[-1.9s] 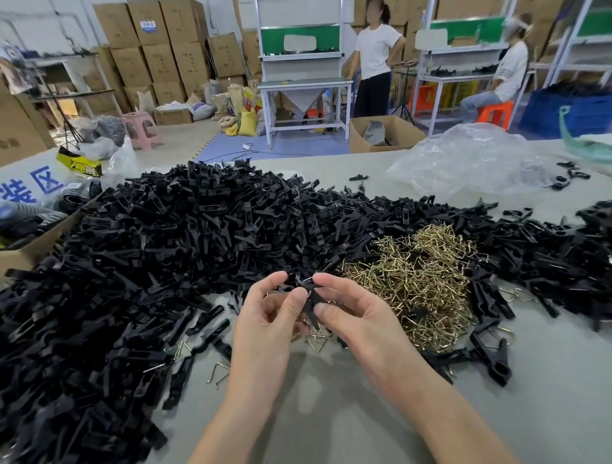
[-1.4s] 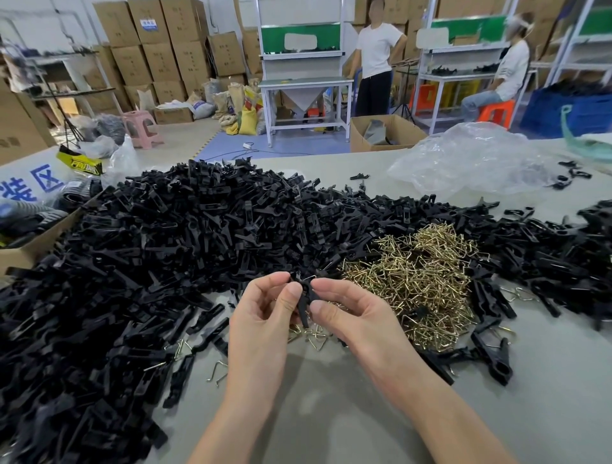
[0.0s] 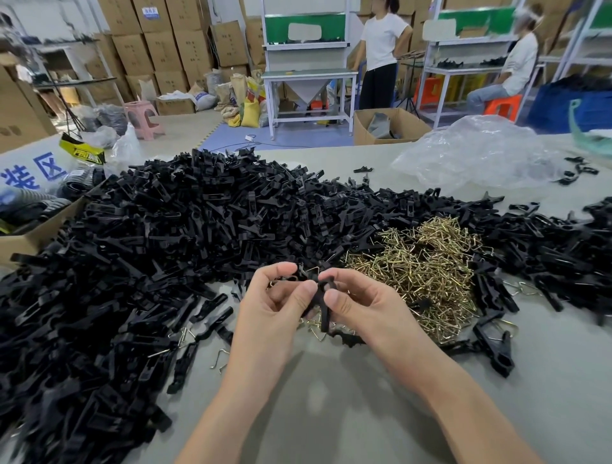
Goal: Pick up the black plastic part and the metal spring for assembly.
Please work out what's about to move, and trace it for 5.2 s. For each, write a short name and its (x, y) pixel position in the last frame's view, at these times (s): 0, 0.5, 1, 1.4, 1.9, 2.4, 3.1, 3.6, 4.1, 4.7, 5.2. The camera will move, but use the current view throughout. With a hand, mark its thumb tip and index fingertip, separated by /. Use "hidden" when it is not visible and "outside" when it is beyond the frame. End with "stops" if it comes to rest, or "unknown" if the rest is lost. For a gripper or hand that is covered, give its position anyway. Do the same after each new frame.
black plastic clip: (321, 298) (353, 270) (337, 278) (337, 279) (341, 275) (335, 280) (330, 276) (326, 281) (311, 296) (313, 320) (312, 330)
brass wire spring: hidden hidden hidden (315, 326) (315, 310) (314, 294) (302, 278) (305, 279) hidden hidden hidden
left hand: (306, 281)/(296, 269) (330, 317)/(323, 310) (311, 288)/(311, 302) (317, 290)/(324, 299) (323, 299)/(326, 266) (322, 296)/(326, 271) (301, 278)/(311, 288) (306, 282)/(315, 283) (302, 286)/(329, 297) (305, 276)/(339, 300) (303, 284)/(331, 298)
right hand: (324, 296)/(315, 279) (362, 266)/(359, 254) (350, 271)/(342, 263) (349, 270)/(338, 264) (354, 263)/(341, 261) (347, 268)/(335, 265) (338, 279)/(340, 264) (332, 287)/(338, 275) (312, 310)/(320, 297) (296, 329)/(291, 320) (293, 335)/(288, 321)

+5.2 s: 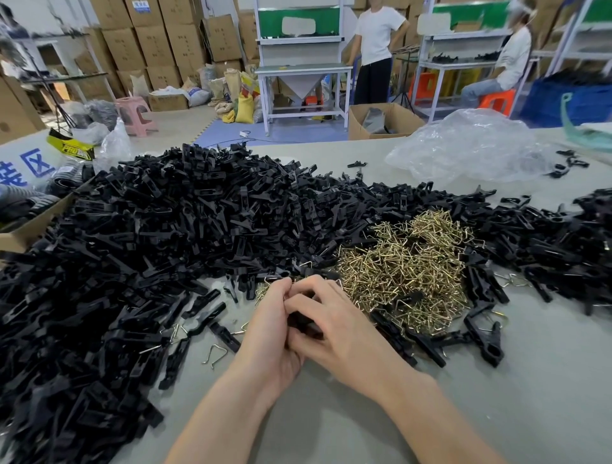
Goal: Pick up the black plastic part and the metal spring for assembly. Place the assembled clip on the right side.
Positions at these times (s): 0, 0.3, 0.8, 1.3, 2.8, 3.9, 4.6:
black plastic clip: (304, 323) (305, 316) (327, 296) hidden hidden hidden hidden
black plastic clip: hidden hidden hidden hidden (257, 273) (263, 267) (280, 276)
left hand: (295, 278)/(323, 292) (291, 271)/(323, 288) (303, 277)/(329, 286) (306, 290)/(324, 289) (242, 265)/(266, 256) (257, 256)/(263, 244) (297, 269)/(297, 263)
right hand: (285, 329)/(280, 314) (287, 318)/(283, 308) (324, 306)/(321, 283) outside (269, 330)/(265, 297) (272, 319)/(274, 298) (330, 272)/(321, 262)

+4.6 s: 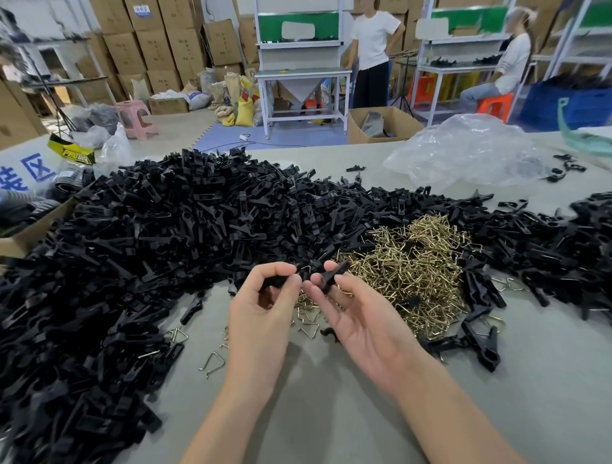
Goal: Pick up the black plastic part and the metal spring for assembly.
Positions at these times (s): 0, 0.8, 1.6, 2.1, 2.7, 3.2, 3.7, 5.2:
black plastic clip: (278, 281) (297, 266) (315, 274) (332, 264) (348, 265) (344, 265) (341, 267) (311, 296)
black plastic clip half: (332, 276) (319, 282) (326, 274) hidden hidden hidden hidden hidden
left hand: (295, 275)/(295, 269) (296, 278)/(293, 265) (304, 283)/(310, 268) (317, 287)/(317, 278) (319, 319)/(313, 313) (300, 356)/(314, 343) (277, 329)/(288, 317) (287, 291)/(297, 302)
right hand: (328, 277)/(319, 267) (315, 287)/(309, 270) (318, 283)/(314, 264) (328, 275)/(312, 267) (341, 274)/(344, 251) (341, 276)/(342, 253) (340, 280)/(340, 255) (315, 305)/(305, 277)

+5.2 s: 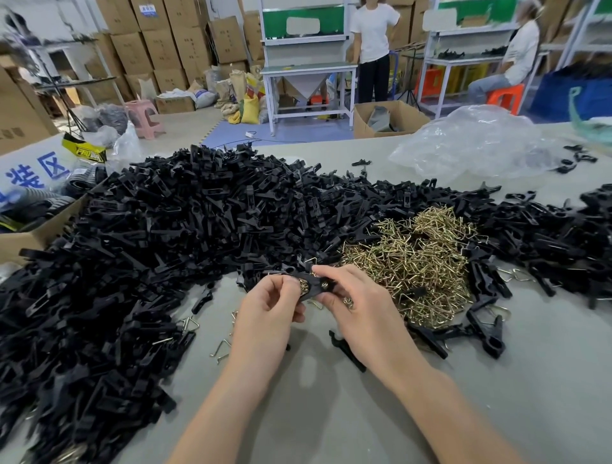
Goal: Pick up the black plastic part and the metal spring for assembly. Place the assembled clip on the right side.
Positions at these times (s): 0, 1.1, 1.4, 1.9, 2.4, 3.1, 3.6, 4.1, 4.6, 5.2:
black plastic clip: (317, 285) (316, 309) (317, 311) (374, 274) (433, 235) hidden hidden hidden hidden hidden
black plastic clip: hidden hidden hidden hidden hidden hidden hidden (249, 272) (239, 270) (299, 260)
left hand: (293, 281)/(303, 292) (309, 274)/(338, 281) (306, 279)/(331, 286) (290, 262)/(335, 282) (296, 289)/(304, 277) (275, 315)/(268, 308) (261, 294)/(248, 279) (260, 274)/(251, 262) (249, 265)/(244, 257) (286, 264)/(297, 256)
right hand: (321, 295)/(310, 267) (292, 308)/(288, 299) (292, 310)/(288, 302) (305, 295)/(297, 276) (434, 252)/(440, 233) (388, 253)/(385, 221) (323, 291)/(304, 282) (327, 294)/(306, 285) (327, 292)/(307, 284) (315, 273)/(308, 261)

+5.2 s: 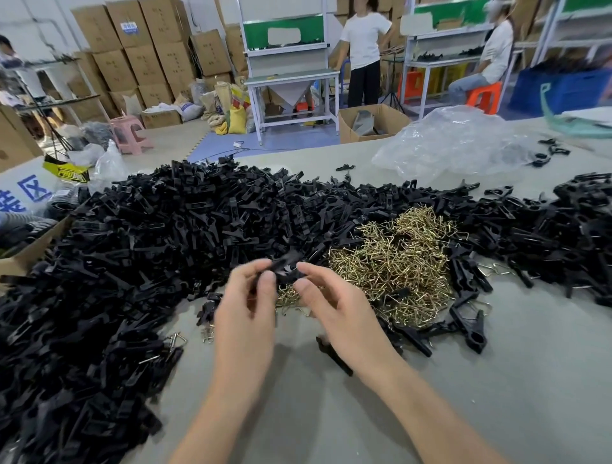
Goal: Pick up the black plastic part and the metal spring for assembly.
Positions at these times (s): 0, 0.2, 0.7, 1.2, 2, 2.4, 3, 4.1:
black plastic clip: (282, 269) (301, 278) (311, 271) (324, 281) (315, 291) (311, 295) (304, 293) (335, 261)
left hand: (269, 274)/(279, 265) (294, 285)/(301, 273) (293, 282)/(310, 281) (284, 288)/(300, 274) (285, 282)/(292, 260) (291, 283)/(301, 266) (287, 280)/(305, 277) (302, 305)/(300, 307)
right hand: (299, 281)/(292, 269) (303, 284)/(295, 270) (323, 267)/(321, 250) (329, 268)/(323, 252) (316, 282)/(317, 247) (307, 283)/(307, 252) (309, 288)/(300, 268) (348, 257)/(350, 251)

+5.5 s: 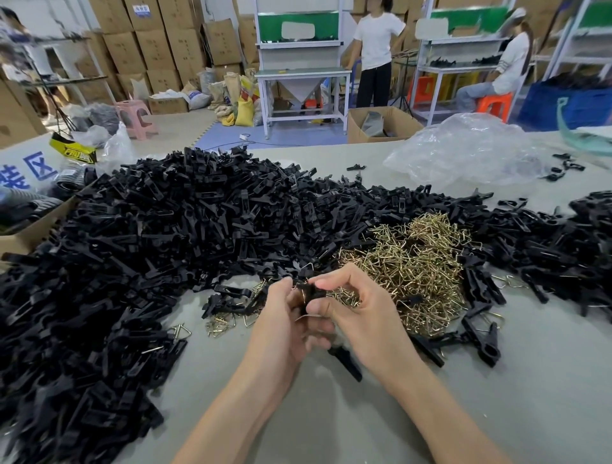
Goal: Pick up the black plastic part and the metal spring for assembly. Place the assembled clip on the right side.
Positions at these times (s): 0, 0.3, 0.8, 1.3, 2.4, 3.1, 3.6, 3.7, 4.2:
black plastic clip: (313, 294) (315, 310) (310, 308) (306, 307) hidden hidden hidden hidden hidden
black plastic clip half: hidden hidden hidden hidden hidden hidden (224, 286) (223, 283) (227, 256)
left hand: (294, 279)/(324, 296) (306, 270)/(333, 280) (292, 268)/(325, 282) (286, 268)/(328, 282) (299, 288)/(317, 286) (243, 293)/(231, 278) (223, 289)/(230, 281) (220, 285)/(227, 275) (219, 266)/(220, 247)
right hand: (306, 304)/(316, 291) (300, 315)/(293, 312) (296, 316)/(289, 305) (297, 307)/(290, 302) (553, 217)/(585, 230) (343, 289)/(327, 289) (347, 285)/(333, 286) (348, 285)/(333, 287) (336, 279)/(316, 270)

